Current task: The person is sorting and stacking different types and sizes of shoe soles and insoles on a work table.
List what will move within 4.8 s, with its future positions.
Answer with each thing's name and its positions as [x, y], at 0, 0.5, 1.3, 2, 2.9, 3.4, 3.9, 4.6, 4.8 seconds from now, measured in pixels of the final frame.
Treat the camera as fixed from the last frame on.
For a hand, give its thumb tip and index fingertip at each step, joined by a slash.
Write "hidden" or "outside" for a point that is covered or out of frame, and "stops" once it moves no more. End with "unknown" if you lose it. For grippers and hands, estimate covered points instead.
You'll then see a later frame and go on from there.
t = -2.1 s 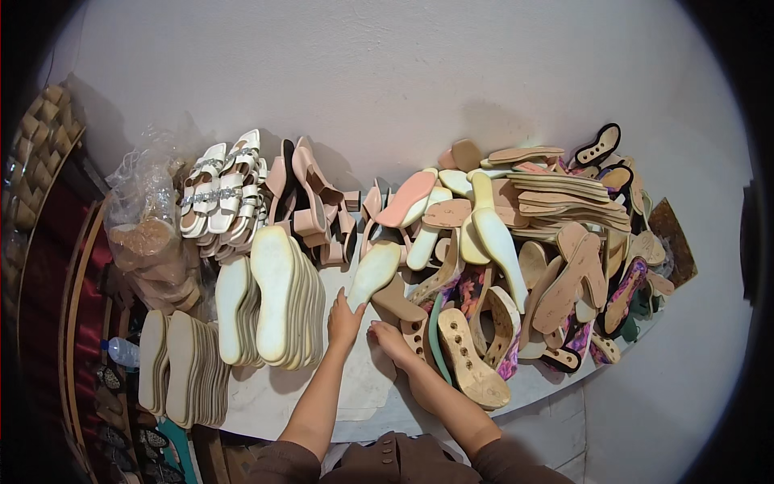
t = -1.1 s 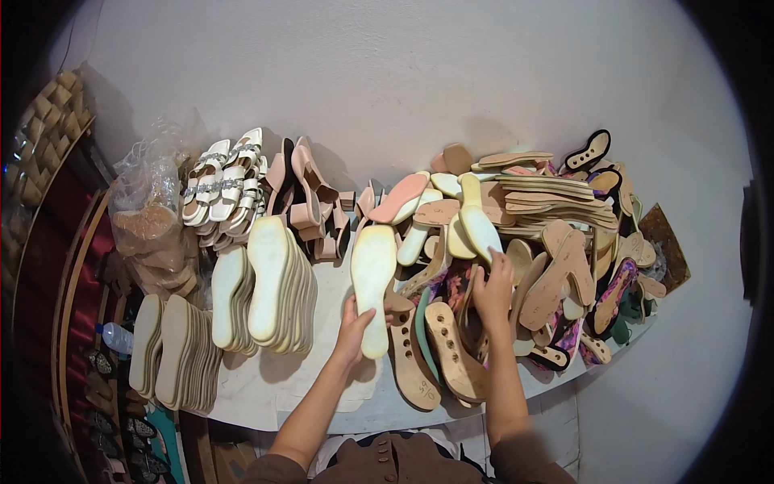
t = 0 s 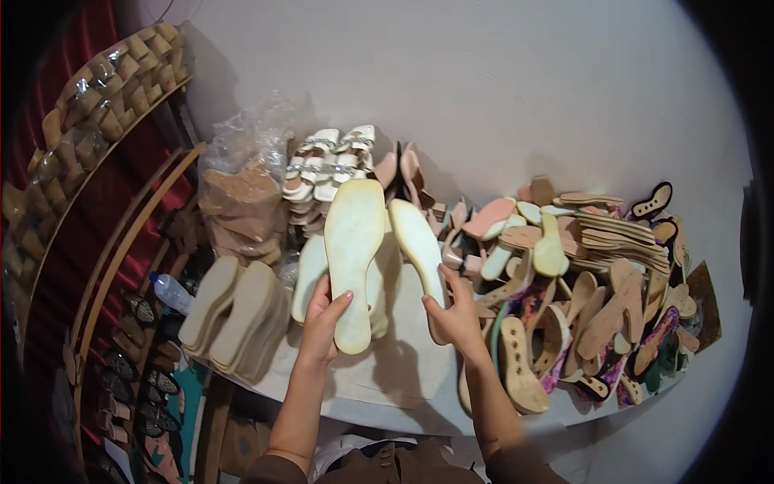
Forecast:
white foam insole: [353, 260] [303, 263] [306, 269] [314, 268] [316, 275] [322, 280] [315, 293] [303, 297] [306, 297]
white foam insole: [421, 260] [377, 249] [363, 259] stops
short stack of white insoles: [311, 278] [311, 278] [311, 278] [311, 278] [311, 278] [316, 283] [311, 294] [302, 300] [305, 300]
left hand: [351, 293]/[347, 270] [296, 281]/[297, 265] [305, 289]/[310, 282] [304, 292]/[298, 278] [286, 309]/[304, 304] [302, 314]/[317, 313] [292, 328]/[312, 325] [296, 338]/[304, 333] [296, 338]/[308, 337]
right hand: [428, 298]/[442, 266] [366, 276]/[381, 253] [292, 326]/[297, 296] [300, 320]/[308, 299] [346, 306]/[349, 302] [335, 307]/[336, 301] [326, 323]/[326, 314] [318, 328]/[319, 320] [323, 330]/[325, 321]

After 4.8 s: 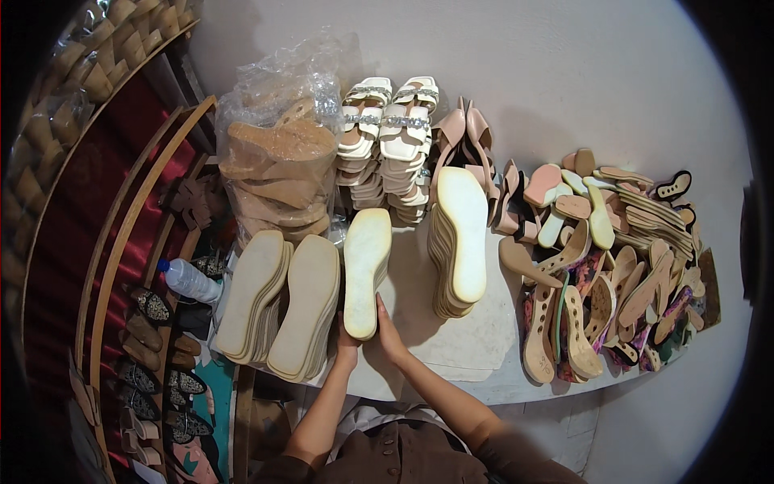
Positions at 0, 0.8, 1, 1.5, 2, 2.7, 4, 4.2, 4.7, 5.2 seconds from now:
white foam insole: [466, 232] [464, 235] [461, 235] [455, 249] [438, 264] [429, 264] [436, 262] [428, 262] [438, 262] [440, 261]
tall stack of white insoles: [460, 243] [459, 245] [456, 244] [450, 256] [433, 271] [426, 271] [432, 268] [424, 269] [435, 270] [437, 269]
left hand: [343, 316]/[353, 312] [415, 288]/[424, 277] [431, 289]/[432, 277] [434, 311]/[431, 293] [417, 319]/[420, 304] [419, 319]/[417, 302] [404, 254]/[411, 242] [389, 238]/[399, 223] unknown
right hand: [381, 306]/[376, 294] [477, 273]/[470, 260] [466, 270]/[454, 257] [456, 284]/[445, 272] [441, 300]/[425, 292] [440, 296]/[426, 284] [460, 246]/[453, 228] [463, 236]/[454, 219] [469, 233]/[460, 216] [471, 234]/[460, 216]

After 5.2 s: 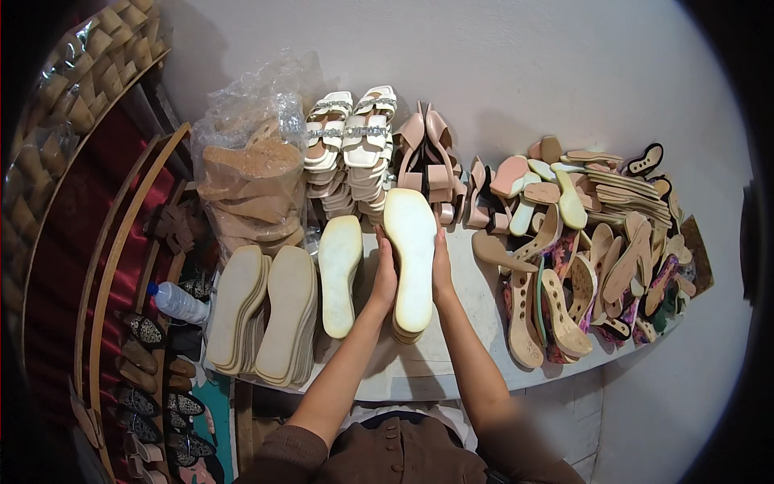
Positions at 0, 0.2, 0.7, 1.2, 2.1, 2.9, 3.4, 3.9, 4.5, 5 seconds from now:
yellowish insole with tan backing: [571, 200] [571, 200] [571, 200] [571, 200] [571, 200] [571, 200] [571, 200] [571, 203] [582, 200] [545, 230]
right hand: [442, 230]/[431, 215] [445, 230]/[434, 215] [446, 274]/[435, 257] [442, 278]/[431, 258] [442, 278]/[432, 259] [443, 292]/[437, 279] [502, 290]/[496, 282] [572, 230]/[569, 210] [603, 185]/[597, 179] [574, 219]/[567, 212]

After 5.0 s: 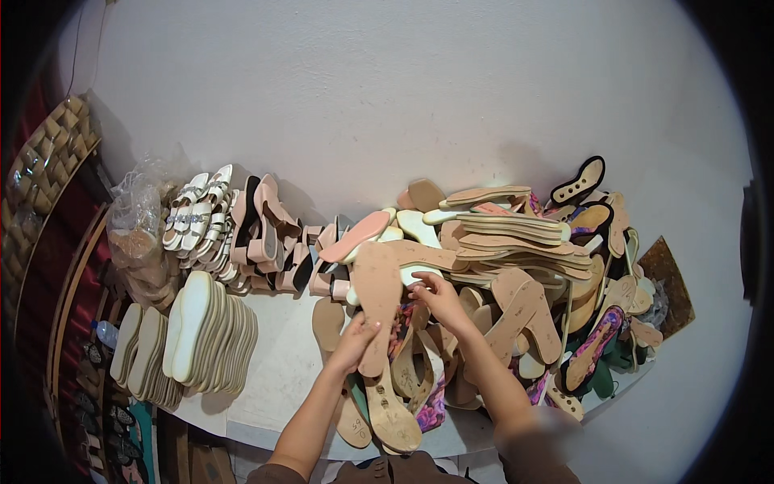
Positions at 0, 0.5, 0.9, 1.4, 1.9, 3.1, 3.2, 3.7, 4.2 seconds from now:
yellowish insole with tan backing: [376, 300] [346, 297] [344, 301] [359, 309] [359, 323] [364, 338] hidden hidden hidden
white insole with tan backing: [421, 255] [406, 254] [409, 227] [399, 294] [405, 312] [383, 341] hidden hidden hidden
bundle of white and tan insoles: [521, 315] [521, 315] [521, 315] [521, 315] [521, 315] [428, 318] [386, 341] [399, 369] [427, 351]
left hand: [378, 324]/[382, 313] [337, 307]/[356, 306] [326, 307]/[355, 305] [345, 320]/[365, 317] [363, 336]/[364, 325] [364, 353]/[389, 348] [367, 361]/[390, 356] [387, 385]/[400, 370] [423, 368]/[432, 359]
right hand: [415, 286]/[413, 275] [423, 265]/[421, 255] [417, 241]/[414, 241] [409, 306]/[404, 300] [414, 329]/[411, 317] [435, 355]/[443, 334] [389, 376]/[401, 353] [411, 384]/[421, 364] [519, 345]/[534, 328]

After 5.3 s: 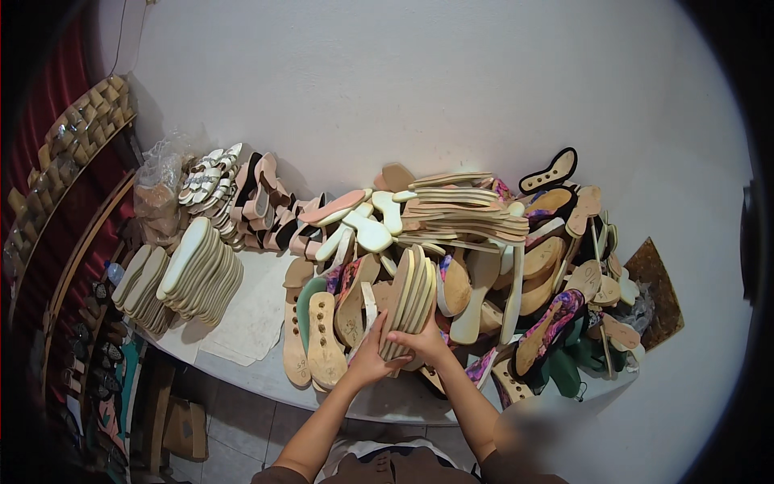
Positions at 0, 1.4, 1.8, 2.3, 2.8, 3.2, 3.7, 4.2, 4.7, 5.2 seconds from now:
bundle of white and tan insoles: [408, 301] [393, 372] [395, 371] [393, 345] [357, 299] [367, 279] [344, 267] [329, 263] [342, 266] [325, 278]
batch of tan-backed insoles: [463, 214] [463, 214] [463, 214] [463, 214] [463, 214] [462, 216] [441, 187] [431, 195] [363, 266] [341, 279]
left hand: [409, 361]/[382, 309] [408, 395]/[405, 341] [410, 393]/[408, 347] [396, 402]/[358, 345] [371, 338]/[365, 318] [376, 310]/[375, 296] [353, 294]/[354, 284] [334, 287]/[339, 282] [332, 291]/[341, 284] [324, 312]/[334, 301]
right hand: [390, 333]/[424, 282] [376, 403]/[409, 354] [377, 408]/[404, 354] [372, 388]/[391, 339] [426, 285]/[431, 264] [499, 236]/[492, 215] [458, 219]/[465, 202] [433, 216]/[440, 207] [352, 284]/[365, 275] [328, 307]/[341, 289]

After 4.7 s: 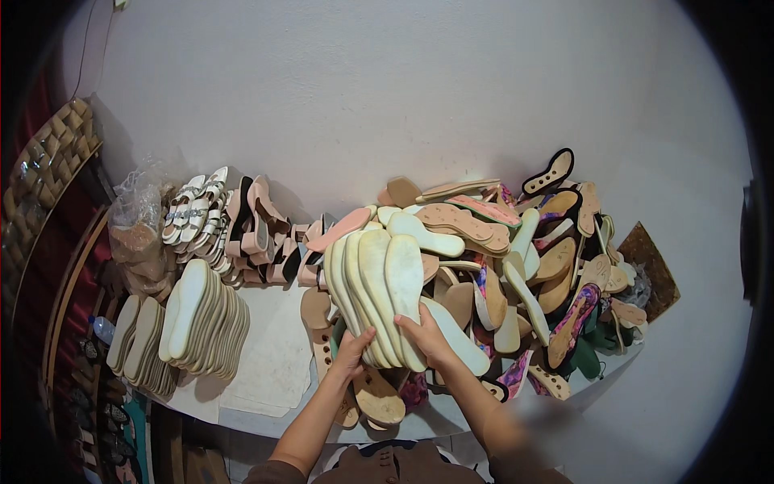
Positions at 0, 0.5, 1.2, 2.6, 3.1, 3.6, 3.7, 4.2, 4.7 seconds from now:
bundle of white and tan insoles: [376, 298] [363, 314] [321, 379] [283, 397] [293, 394] [291, 386] [257, 379] [141, 334] [162, 304]
batch of tan-backed insoles: [397, 294] [377, 312] [324, 378] [290, 398] [301, 394] [294, 386] [262, 379] [146, 334] [166, 303]
left hand: [371, 326]/[371, 315] [368, 351]/[368, 334] [295, 392]/[289, 377] [268, 379]/[267, 368] [264, 394]/[277, 386] [263, 416]/[251, 386] [244, 416]/[227, 380] [123, 351]/[141, 342] [146, 304]/[166, 307]
right hand: [396, 317]/[401, 303] [377, 346]/[380, 322] [314, 412]/[337, 373] [293, 398]/[305, 380] [284, 416]/[314, 396] [294, 412]/[298, 387] [266, 411]/[270, 382] [137, 349]/[156, 335] [157, 310]/[182, 307]

